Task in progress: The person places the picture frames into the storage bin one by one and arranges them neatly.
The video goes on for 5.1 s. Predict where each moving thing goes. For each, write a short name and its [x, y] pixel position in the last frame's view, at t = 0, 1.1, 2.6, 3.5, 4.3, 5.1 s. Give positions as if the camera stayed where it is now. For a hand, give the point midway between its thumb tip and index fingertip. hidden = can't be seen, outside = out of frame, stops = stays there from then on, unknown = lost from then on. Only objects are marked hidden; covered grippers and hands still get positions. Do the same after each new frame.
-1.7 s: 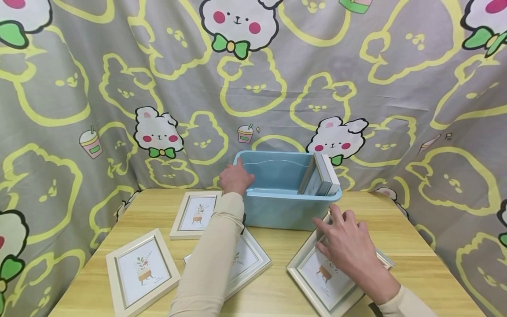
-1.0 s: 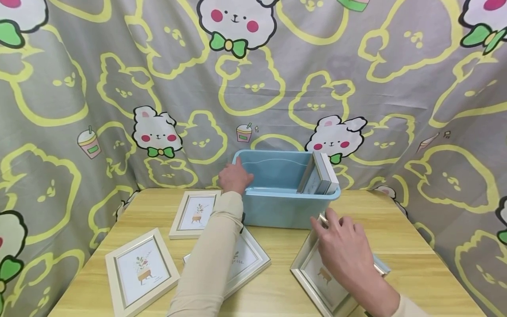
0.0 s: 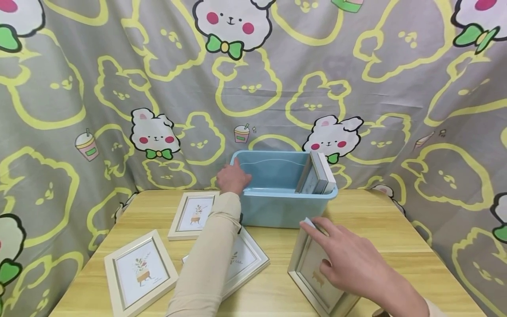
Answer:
cream picture frame with gold trim: [325, 271] [328, 268] [335, 224] [336, 200] [337, 177] [332, 160]
right hand: [315, 243] [318, 239] [330, 190] [339, 163] [340, 138] [337, 122]

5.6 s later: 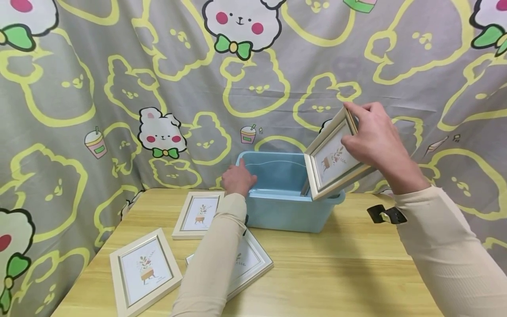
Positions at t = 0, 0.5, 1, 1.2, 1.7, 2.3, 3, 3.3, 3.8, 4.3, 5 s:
cream picture frame with gold trim: [337, 155] [335, 151] [331, 157] [329, 159] [326, 163] [321, 168] [316, 169] [315, 172] [310, 177] [307, 179] [305, 182]
right hand: [349, 116] [344, 115] [341, 122] [338, 124] [335, 128] [330, 139] [323, 139] [321, 141] [317, 147] [314, 152] [311, 158]

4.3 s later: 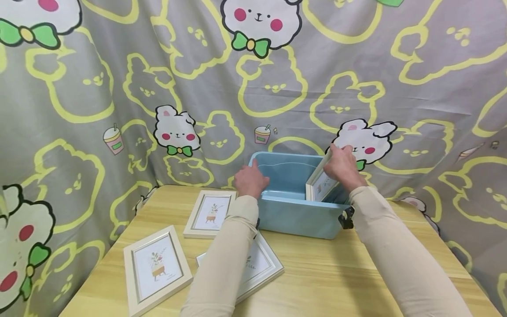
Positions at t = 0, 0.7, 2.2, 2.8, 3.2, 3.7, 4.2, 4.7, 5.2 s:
right hand: [332, 155] [328, 161] [328, 170] [323, 164] [321, 165] [331, 170] [340, 176] [351, 187] [347, 190]

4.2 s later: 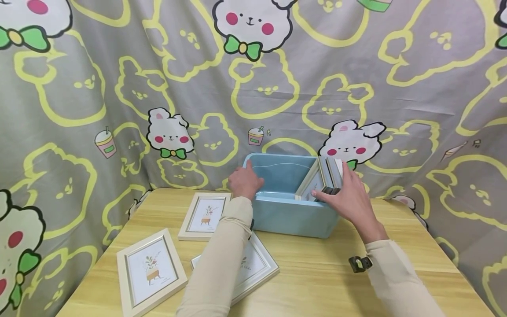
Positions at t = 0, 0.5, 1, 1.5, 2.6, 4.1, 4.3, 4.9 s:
left hand: [254, 170] [254, 170] [256, 170] [256, 166] [258, 188] [273, 269] [272, 271] [267, 278]
right hand: [332, 176] [342, 186] [339, 189] stops

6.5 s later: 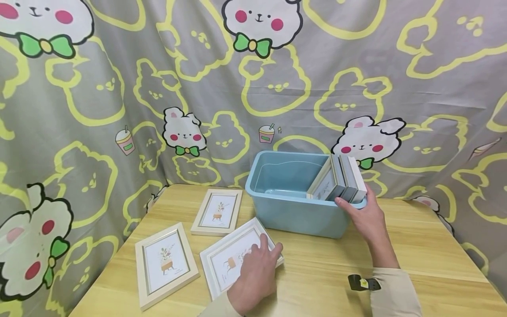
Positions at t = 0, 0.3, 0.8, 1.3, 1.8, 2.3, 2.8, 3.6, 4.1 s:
white picture frame: [242, 257] [241, 256] [242, 254] [244, 252] [246, 249] [249, 247] [252, 246] [253, 243] [248, 244]
left hand: [273, 268] [273, 262] [271, 260] [272, 252] [273, 248] [274, 249] [275, 251] [269, 252] [259, 251]

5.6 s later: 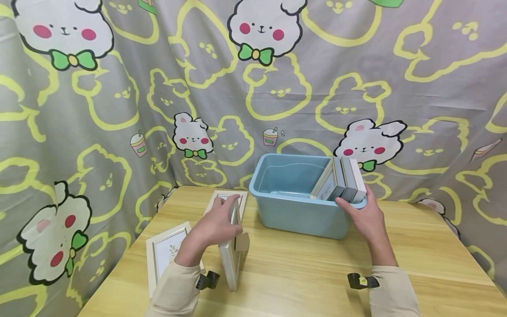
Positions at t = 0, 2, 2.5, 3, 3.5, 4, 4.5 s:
white picture frame: [233, 245] [241, 201] [245, 184] [255, 172] [268, 161] [278, 157] [290, 156]
left hand: [239, 213] [250, 158] [250, 140] [261, 125] [275, 116] [282, 114] [293, 112]

